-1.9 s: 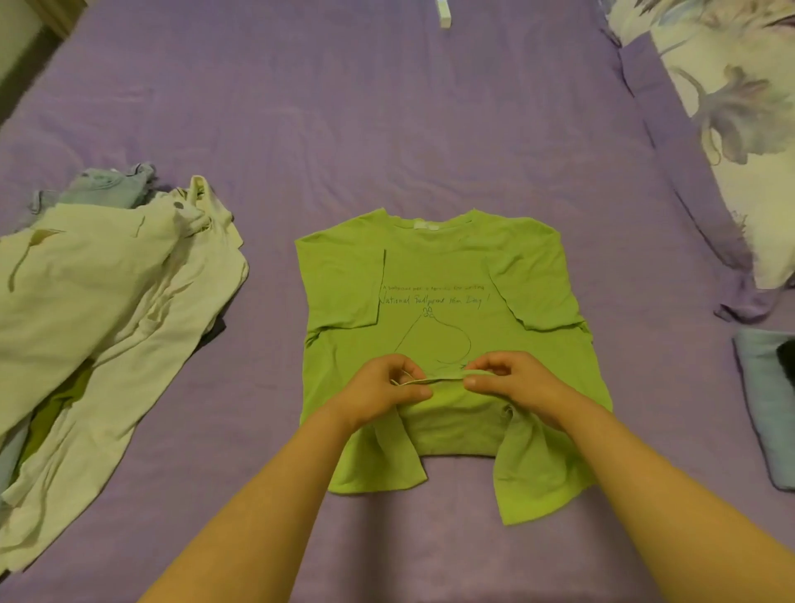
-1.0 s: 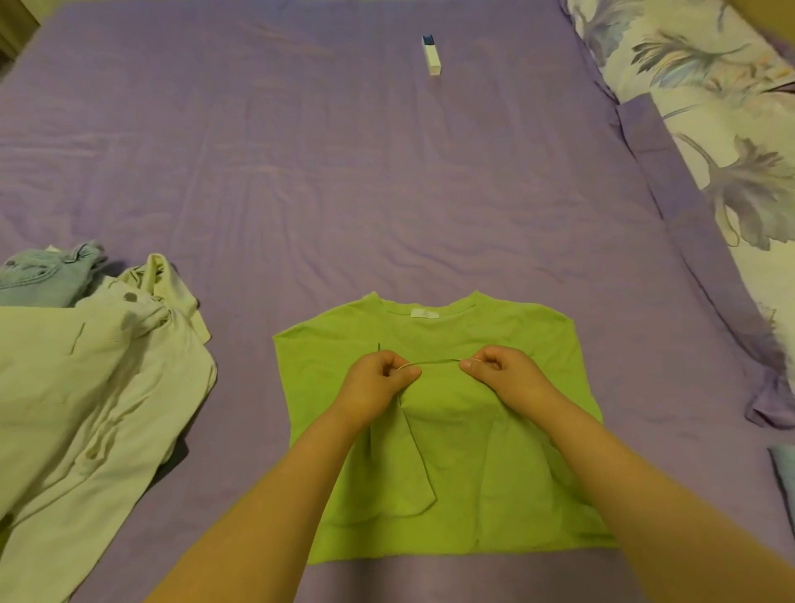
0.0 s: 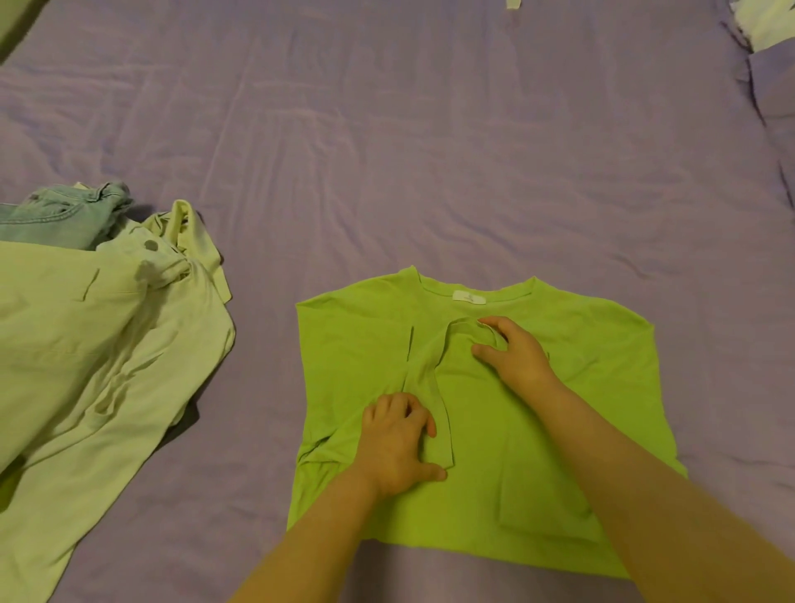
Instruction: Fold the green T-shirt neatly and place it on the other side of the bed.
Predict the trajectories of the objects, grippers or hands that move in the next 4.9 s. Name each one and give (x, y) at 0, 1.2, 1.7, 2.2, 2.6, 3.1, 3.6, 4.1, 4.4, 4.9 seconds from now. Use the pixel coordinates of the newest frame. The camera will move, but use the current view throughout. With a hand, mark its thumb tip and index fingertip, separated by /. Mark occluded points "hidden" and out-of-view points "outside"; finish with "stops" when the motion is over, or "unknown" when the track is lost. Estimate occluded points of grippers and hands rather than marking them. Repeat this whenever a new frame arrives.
green T-shirt: (482, 425) (458, 387) (460, 388) (468, 404) (484, 404) (477, 397) (473, 399) (479, 402) (431, 402) (388, 386)
left hand: (447, 469)/(433, 425) (328, 282)/(315, 296) (342, 291)/(329, 276) (503, 406)/(484, 396) (575, 373)/(579, 375) (572, 357)/(568, 333) (595, 383)/(579, 336) (614, 339)/(613, 329) (459, 294)/(490, 302) (278, 330)/(322, 338)
right hand: (472, 346)/(479, 319) (451, 277)/(457, 271) (459, 288)/(468, 265) (544, 404)/(558, 367) (561, 456)/(578, 390) (668, 335)/(664, 326) (633, 358)/(667, 330) (599, 385)/(617, 320) (450, 381)/(472, 294) (312, 397)/(315, 335)

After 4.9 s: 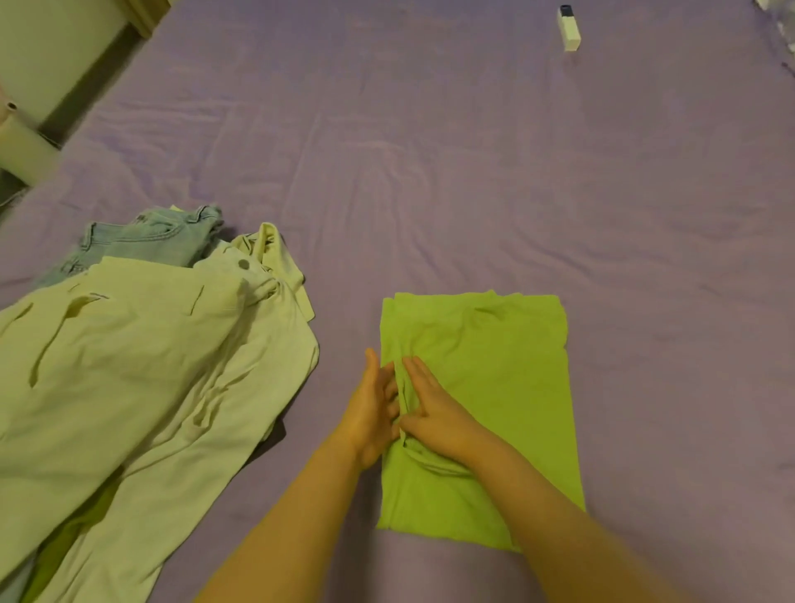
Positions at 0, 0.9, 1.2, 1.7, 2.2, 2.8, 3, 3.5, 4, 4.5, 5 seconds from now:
green T-shirt: (482, 410) (475, 409) (472, 402) (497, 523) (486, 497) (475, 481) (474, 481) (469, 478) (552, 480) (778, 457) outside
left hand: (374, 350)/(409, 359) (419, 480)/(374, 436) (412, 492)/(414, 496) outside (407, 549)/(413, 560) (475, 514)/(450, 459) (461, 505)/(440, 450) (420, 494)/(367, 477) (516, 470)/(495, 446) outside/(755, 385) outside/(767, 431)
right hand: (404, 419)/(403, 356) (524, 506)/(526, 478) (551, 516)/(560, 505) outside (628, 526)/(628, 526) (510, 486)/(523, 430) (509, 483)/(519, 436) (542, 490)/(565, 469) (696, 516)/(710, 483) outside outside

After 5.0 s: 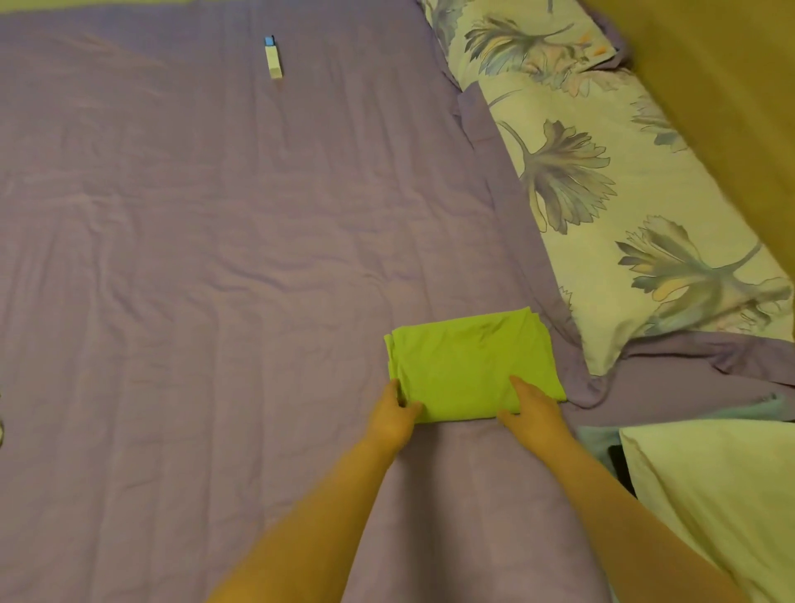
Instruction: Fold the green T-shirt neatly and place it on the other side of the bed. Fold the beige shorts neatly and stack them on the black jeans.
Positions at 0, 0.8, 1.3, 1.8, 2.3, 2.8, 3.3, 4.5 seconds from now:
green T-shirt: (472, 367) (476, 349) stops
left hand: (419, 405)/(397, 382) (104, 570)/(117, 561) outside outside outside outside outside unknown
right hand: (497, 410)/(513, 374) (191, 527)/(211, 484) outside outside outside outside outside unknown

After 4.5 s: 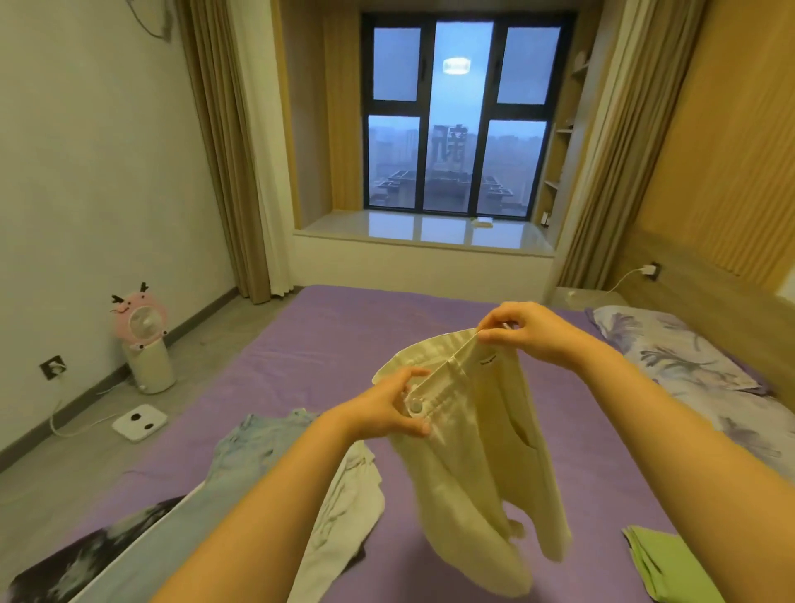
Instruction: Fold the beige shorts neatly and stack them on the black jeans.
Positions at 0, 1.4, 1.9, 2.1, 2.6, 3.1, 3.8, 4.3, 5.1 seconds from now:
beige shorts: (478, 454) outside outside outside (785, 587) (753, 581) (704, 524) (683, 525) (617, 533)
left hand: (434, 429)/(433, 373) (530, 385)/(513, 400) (634, 417)/(613, 422) (645, 395)/(601, 408) (690, 377)/(659, 390) (725, 385)/(727, 396) (695, 344)/(694, 339) (620, 384)/(613, 383) (573, 445)/(555, 459)
right hand: (476, 335)/(474, 337) outside outside outside outside (735, 383)/(752, 375) (732, 384)/(739, 324) (709, 417)/(683, 386) (648, 469)/(641, 461)

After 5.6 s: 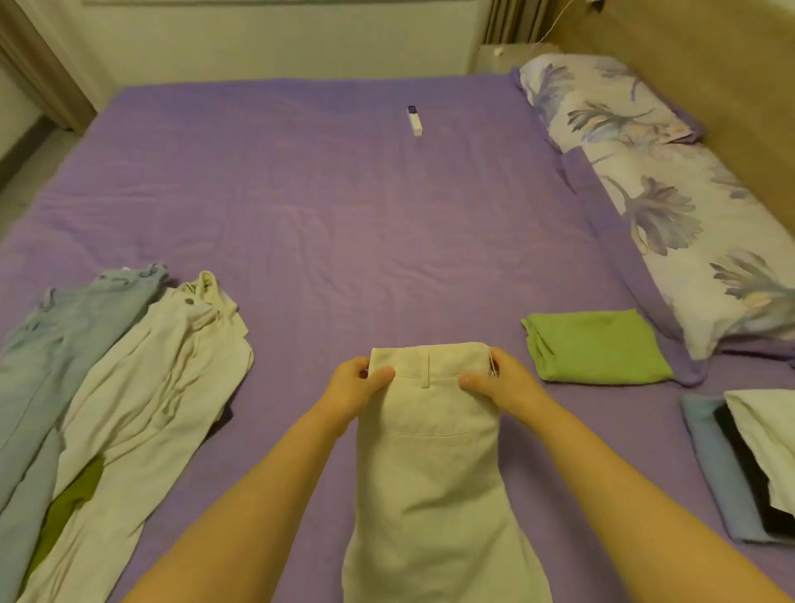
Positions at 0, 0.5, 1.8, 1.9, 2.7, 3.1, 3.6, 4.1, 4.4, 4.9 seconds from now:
beige shorts: (435, 479) (424, 414) (426, 448) (426, 448) (440, 456) (441, 459) (441, 456) (439, 456) (430, 453) (432, 453)
left hand: (392, 367)/(389, 370) (389, 335)/(388, 338) (447, 521)/(443, 489) (452, 552)/(450, 517) (488, 526)/(488, 499) (508, 531)/(520, 534) (492, 511)/(491, 518) (499, 502)/(492, 536) (460, 516)/(456, 500) (443, 505)/(433, 462)
right hand: (457, 379)/(465, 359) (441, 337)/(447, 325) (474, 485)/(478, 459) (489, 511)/(494, 475) (513, 544)/(523, 508) (519, 542)/(522, 511) (532, 556)/(537, 527) (541, 517)/(533, 505) (547, 510)/(533, 490) (465, 501)/(456, 462)

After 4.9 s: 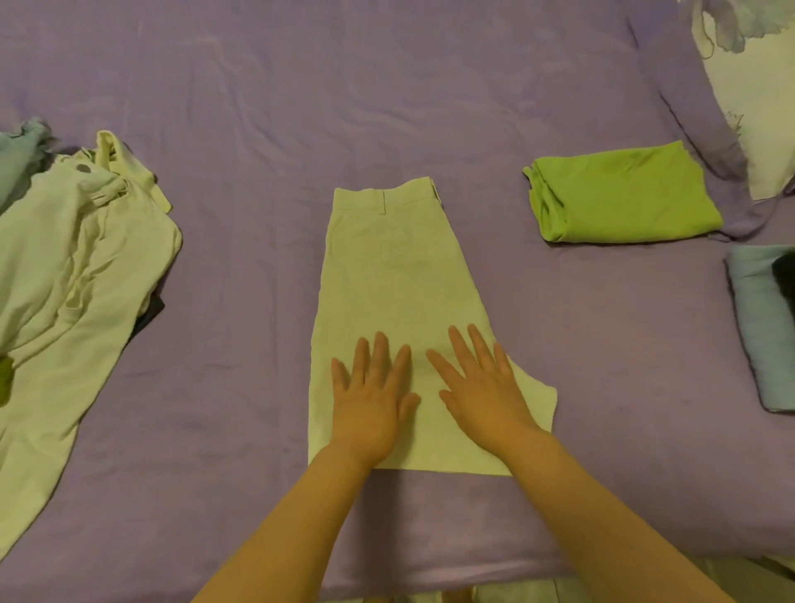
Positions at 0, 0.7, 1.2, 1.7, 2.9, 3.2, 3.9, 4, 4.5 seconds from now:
beige shorts: (407, 336) (407, 336) (400, 325) (400, 392) (429, 390) (421, 389) stops
left hand: (415, 388)/(402, 342) (406, 311)/(392, 267) (336, 237)/(353, 246) (293, 290)/(330, 326) (339, 390)/(317, 345) (344, 345)/(326, 325) (335, 323)/(300, 296) (349, 329)/(299, 296) (358, 373)/(291, 357)
right hand: (442, 382)/(431, 340) (411, 234)/(431, 203) (383, 203)/(391, 187) (412, 409)/(392, 384) (455, 409)/(466, 365) (408, 373)/(416, 326) (378, 416)/(388, 371) (380, 409)/(392, 372) (439, 395)/(490, 356)

